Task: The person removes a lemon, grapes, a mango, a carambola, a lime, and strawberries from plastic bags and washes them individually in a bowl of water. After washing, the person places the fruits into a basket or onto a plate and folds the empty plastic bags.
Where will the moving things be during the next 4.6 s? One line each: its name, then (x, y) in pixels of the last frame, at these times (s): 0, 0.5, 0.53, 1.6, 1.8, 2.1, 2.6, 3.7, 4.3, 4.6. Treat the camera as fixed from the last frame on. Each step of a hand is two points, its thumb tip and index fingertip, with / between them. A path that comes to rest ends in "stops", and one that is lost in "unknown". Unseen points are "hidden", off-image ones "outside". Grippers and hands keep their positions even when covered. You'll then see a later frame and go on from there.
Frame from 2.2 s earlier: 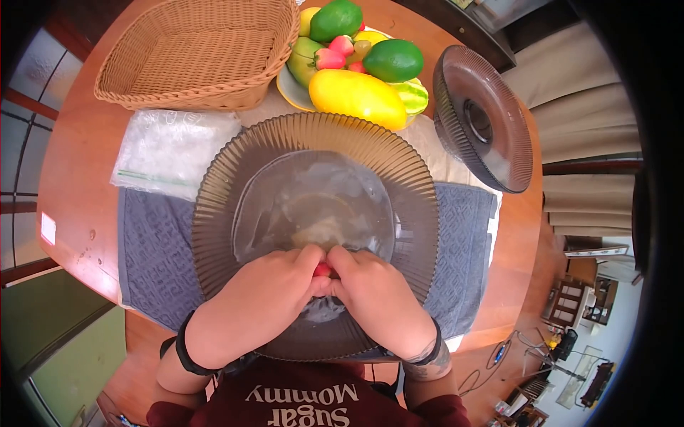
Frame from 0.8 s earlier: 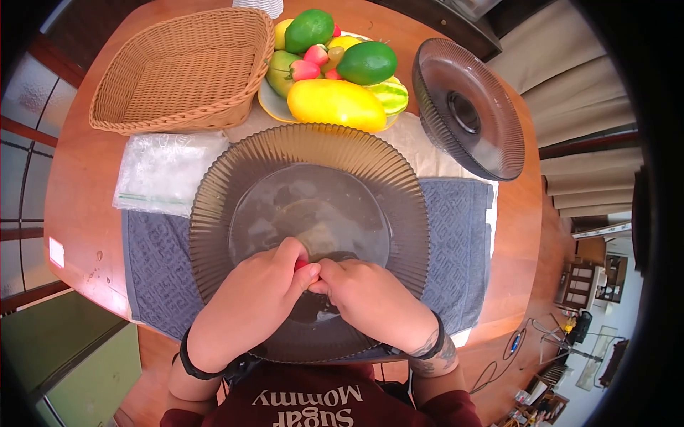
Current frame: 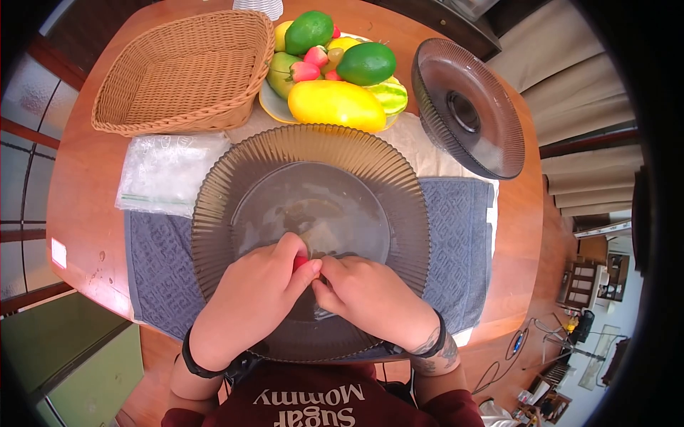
small red and yellow fruit: (301, 262) (305, 258) (305, 257) (283, 246) (294, 267) (303, 265) (317, 273) (336, 252) (329, 259) (325, 260)
left hand: (313, 265)/(296, 259) (315, 263)/(300, 257) (315, 263)/(301, 256) (290, 254)/(285, 235) (289, 274)/(291, 254) (301, 276)/(294, 255) (314, 282)/(309, 265) (308, 273)/(301, 258) (313, 281)/(312, 257) (315, 280)/(316, 257)
right hand: (318, 283)/(328, 276) (322, 280)/(333, 271) (323, 279)/(333, 270) (332, 272)/(339, 262) (330, 271)/(337, 252) (331, 274)/(335, 249) (318, 289)/(333, 268) (338, 261)/(351, 244) (329, 275)/(348, 260) (326, 273)/(345, 260)

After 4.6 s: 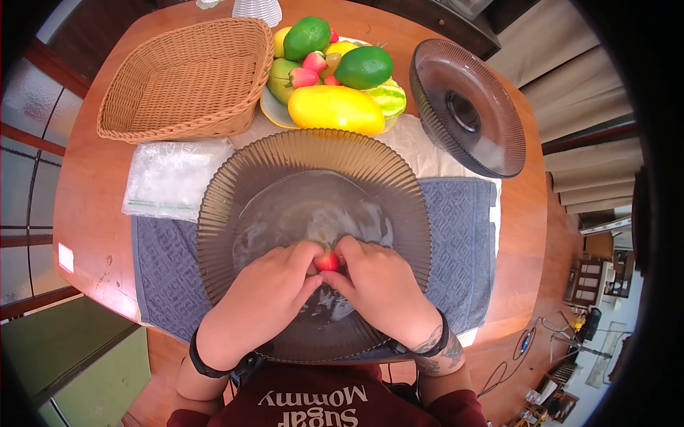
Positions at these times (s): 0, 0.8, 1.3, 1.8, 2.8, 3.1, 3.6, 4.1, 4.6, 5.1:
left hand: (318, 281)/(318, 259) (305, 259)/(296, 252) (308, 259)/(303, 249) (306, 258)/(300, 254) (307, 271)/(294, 268) (304, 272)/(293, 267) (302, 273)/(292, 266) (303, 275)/(293, 269) (305, 278)/(293, 270) (296, 266)/(284, 263)
right hand: (329, 275)/(347, 261) (324, 268)/(339, 252) (328, 265)/(340, 243) (329, 266)/(341, 248) (326, 276)/(338, 258) (325, 277)/(336, 257) (320, 282)/(336, 265) (321, 288)/(340, 269) (320, 291)/(339, 268) (324, 276)/(346, 261)

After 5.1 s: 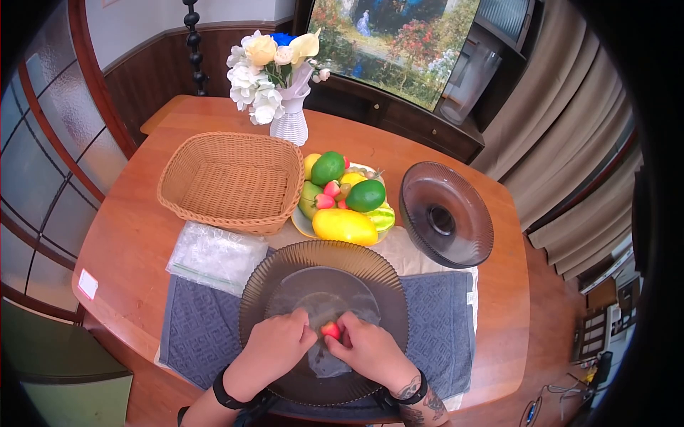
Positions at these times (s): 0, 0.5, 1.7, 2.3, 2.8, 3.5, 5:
small red and yellow fruit: (330, 331) (330, 330) (323, 337) (312, 343) (313, 350) (319, 335) (326, 341)
left hand: (309, 331)/(301, 328) (309, 331)/(305, 328) (328, 347)/(319, 340) (304, 345)/(303, 334) (308, 349)/(306, 341) (322, 346)/(317, 328) (326, 344)/(320, 335)
right hand: (329, 340)/(345, 332) (327, 340)/(343, 333) (327, 350)/(337, 347) (325, 349)/(330, 334) (315, 360)/(324, 345) (323, 355)/(334, 342) (332, 343)/(325, 329)

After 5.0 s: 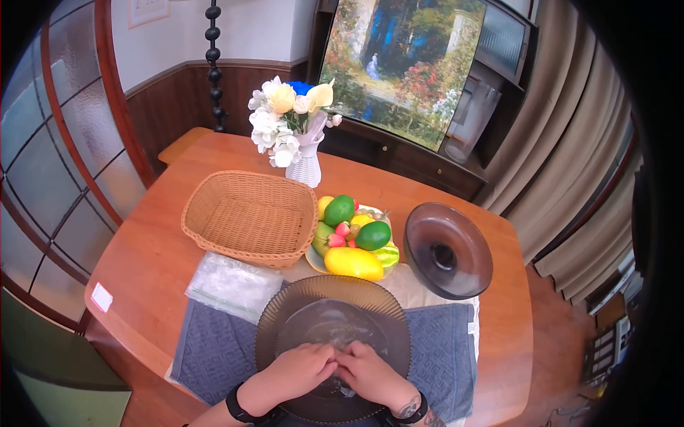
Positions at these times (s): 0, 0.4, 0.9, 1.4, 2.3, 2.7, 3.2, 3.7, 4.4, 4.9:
small red and yellow fruit: (333, 365) (335, 362) (331, 361) (331, 356) (322, 352) (325, 374) (322, 366) (335, 353) (334, 344) (323, 366)
left hand: (334, 367)/(328, 360) (333, 370)/(325, 361) (336, 367)/(321, 355) (333, 361)/(321, 350) (325, 363)/(319, 343) (321, 380)/(322, 363) (324, 374)/(321, 355) (330, 372)/(334, 339) (334, 355)/(338, 335) (326, 371)/(322, 358)
right hand: (340, 367)/(333, 354) (339, 369)/(338, 352) (337, 373)/(332, 354) (334, 371)/(336, 352) (335, 370)/(341, 352) (333, 375)/(336, 361) (332, 366)/(338, 361) (330, 365)/(336, 351) (340, 352)/(345, 342) (345, 348)/(348, 337)

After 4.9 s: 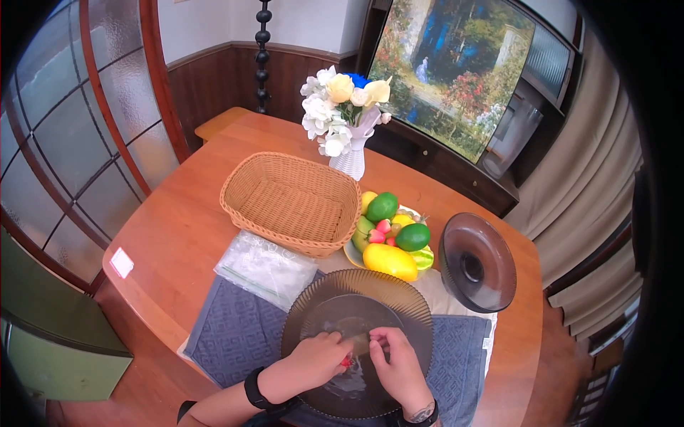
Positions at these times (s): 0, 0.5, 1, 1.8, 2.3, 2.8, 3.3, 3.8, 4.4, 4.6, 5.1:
small red and yellow fruit: (345, 361) (366, 353) (360, 392) (364, 344) (356, 345) (352, 355) (362, 335) (361, 352) (363, 356) (361, 363) (362, 349)
left hand: (347, 366)/(345, 352) (359, 367)/(363, 344) (351, 364)/(348, 355) (360, 348)/(360, 325) (358, 350)/(359, 328) (351, 352)/(366, 329) (346, 342)/(360, 321) (350, 347)/(358, 329) stops
right hand: (372, 345)/(376, 335) (375, 344)/(377, 333) (354, 368)/(361, 361) (360, 356)/(367, 336) (357, 361)/(362, 339) (351, 368)/(356, 351) (363, 356)/(365, 328) (358, 362)/(361, 340) (360, 364)/(363, 347) (359, 371)/(361, 358) (360, 359)/(361, 344)

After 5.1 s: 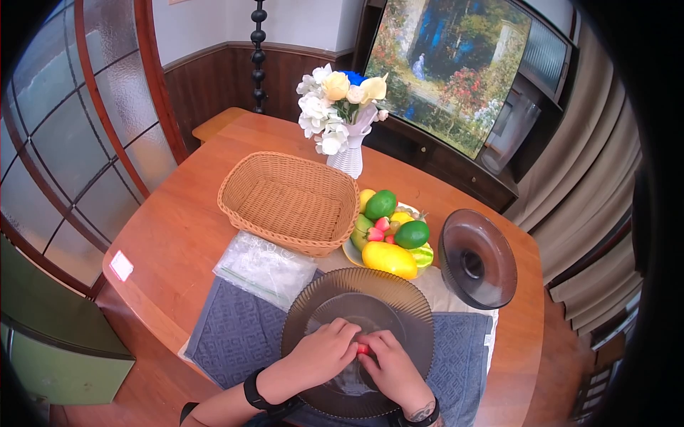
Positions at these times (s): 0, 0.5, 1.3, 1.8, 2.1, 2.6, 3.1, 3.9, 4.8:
small red and yellow fruit: (362, 348) (362, 351) (341, 375) (328, 388) (345, 372) (365, 339) (367, 355) (363, 353) (356, 348)
left hand: (355, 348)/(356, 330) (355, 349)/(356, 331) (352, 356)/(351, 336) (348, 366)/(337, 363) (352, 356)/(348, 354) (358, 339)/(358, 324) (360, 359)/(351, 351) (357, 348)/(353, 335) (357, 357)/(351, 345)
right hand: (361, 358)/(362, 343) (359, 361)/(361, 342) (355, 366)/(359, 350) (339, 386)/(349, 369) (341, 383)/(349, 369) (358, 356)/(367, 332) (363, 363)/(364, 347) (360, 362)/(360, 344) (353, 369)/(359, 352)

